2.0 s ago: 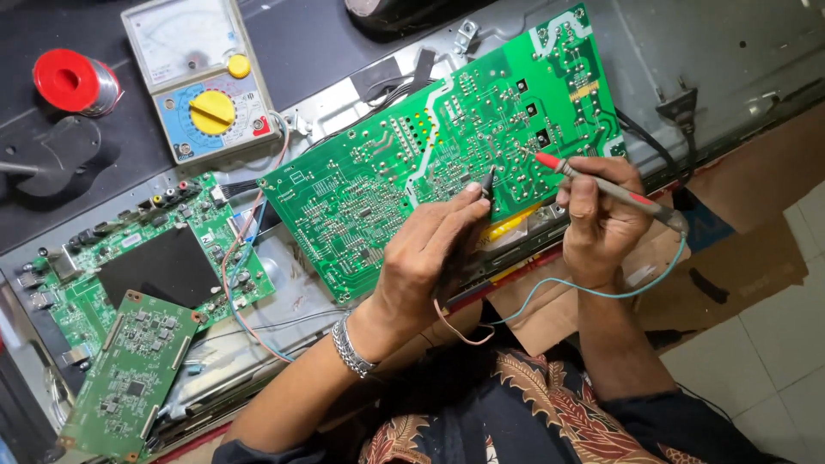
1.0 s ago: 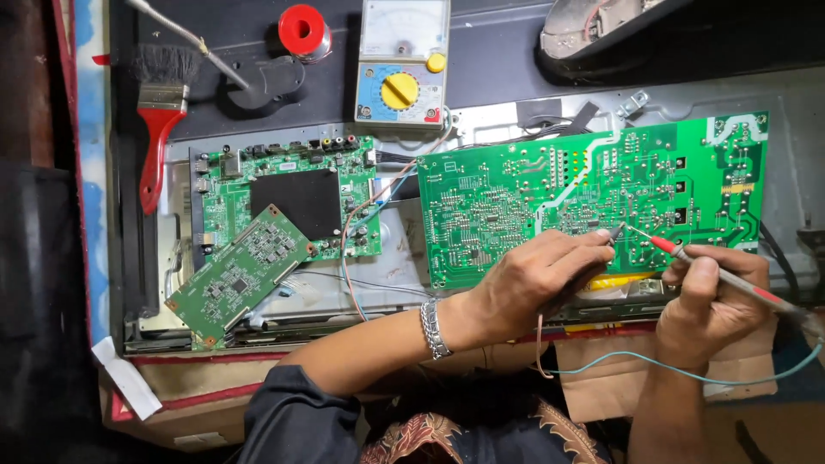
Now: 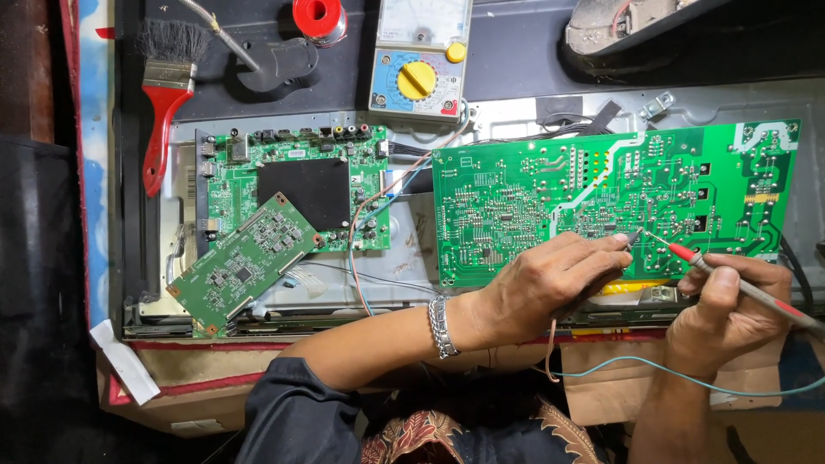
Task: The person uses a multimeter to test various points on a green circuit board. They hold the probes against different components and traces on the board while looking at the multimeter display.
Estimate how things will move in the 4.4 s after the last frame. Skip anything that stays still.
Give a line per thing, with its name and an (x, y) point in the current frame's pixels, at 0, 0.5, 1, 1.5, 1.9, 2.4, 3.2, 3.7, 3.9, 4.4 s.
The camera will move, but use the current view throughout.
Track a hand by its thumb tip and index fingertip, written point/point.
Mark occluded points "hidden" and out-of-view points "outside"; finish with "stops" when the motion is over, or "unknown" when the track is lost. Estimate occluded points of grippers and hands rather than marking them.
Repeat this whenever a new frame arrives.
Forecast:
left hand: (610, 277)/(625, 263) (608, 277)/(625, 263) (607, 276)/(626, 262) (609, 277)/(626, 263) (609, 278)/(626, 263) (609, 276)/(627, 262) (622, 277)/(641, 258) (624, 276)/(641, 257) (621, 278)/(641, 257) (609, 276)/(630, 261)

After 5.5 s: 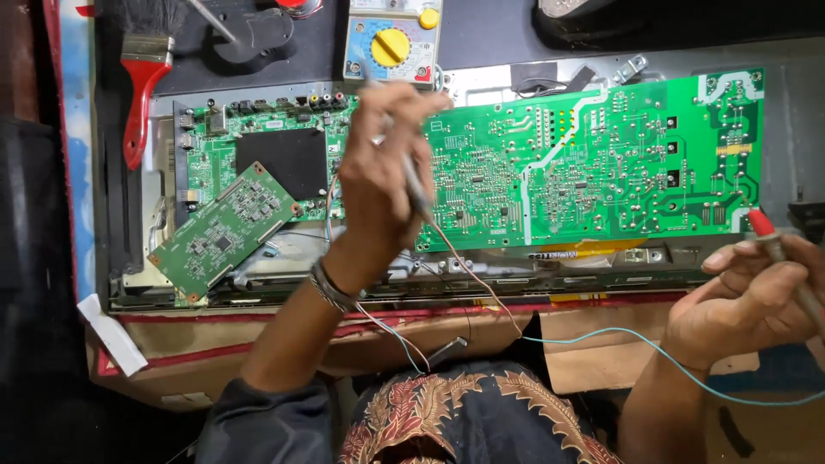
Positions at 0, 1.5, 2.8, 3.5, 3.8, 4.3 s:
red-tipped multimeter probe: (782, 260) (791, 224) (782, 229) (775, 229) stops
black-tipped multimeter probe: (409, 174) (379, 75) (367, 77) stops
left hand: (423, 136)/(454, 103) (427, 43)/(401, 33) (398, 52)/(359, 37) stops
right hand: (796, 267)/(777, 240) (778, 204)/(792, 190) (770, 211)/(783, 194) stops

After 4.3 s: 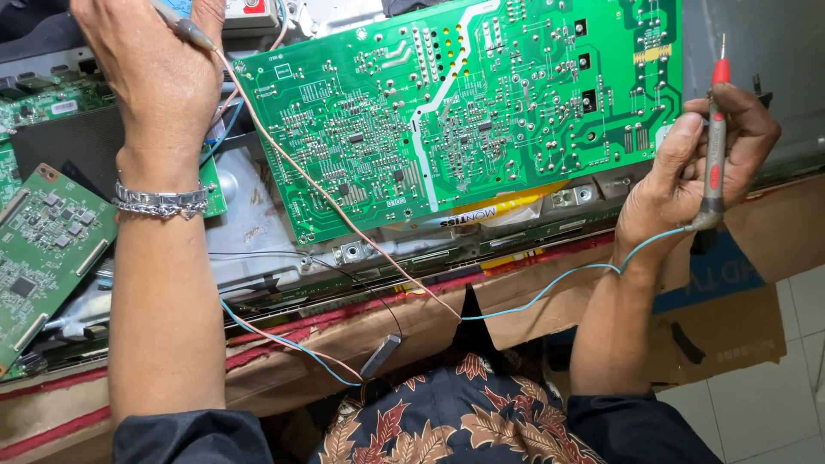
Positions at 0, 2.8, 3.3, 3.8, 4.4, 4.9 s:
red-tipped multimeter probe: (715, 142) (573, 229) (573, 228) (620, 218) (603, 214) (562, 223)
right hand: (703, 122)/(716, 98) (542, 207)/(532, 188) (542, 205)/(530, 188) (596, 201)/(583, 174) (580, 199)/(570, 174) (536, 202)/(526, 182)

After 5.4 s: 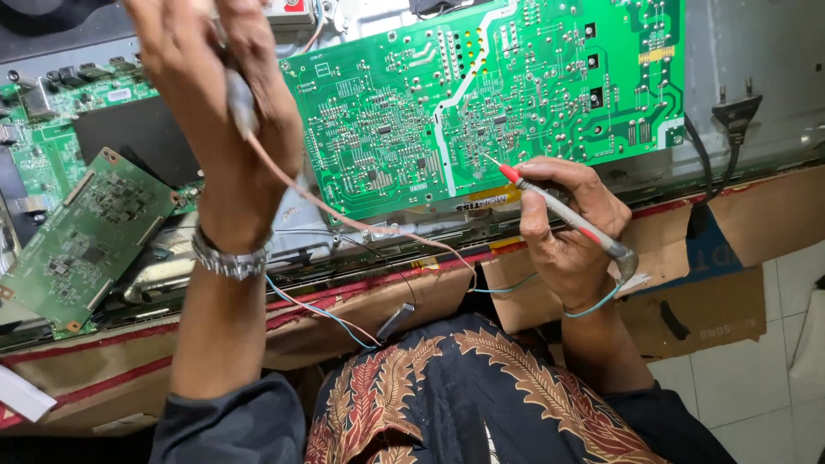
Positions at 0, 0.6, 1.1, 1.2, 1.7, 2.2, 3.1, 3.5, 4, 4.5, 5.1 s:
red-tipped multimeter probe: (565, 213) (567, 203) (569, 194) (568, 191) (573, 195) (574, 196) (569, 193) stops
black-tipped multimeter probe: (312, 115) (411, 226) (417, 220) (416, 217) (251, 35) outside outside (325, 239) (414, 234) (422, 230) (423, 234)
right hand: (533, 186)/(528, 168) (531, 176)/(516, 160) (532, 171)/(517, 158) (530, 170)/(516, 157) (535, 169)/(518, 159) (536, 171)/(517, 161) (531, 168)/(516, 156) (530, 168)/(513, 157) (530, 167)/(510, 155) stops

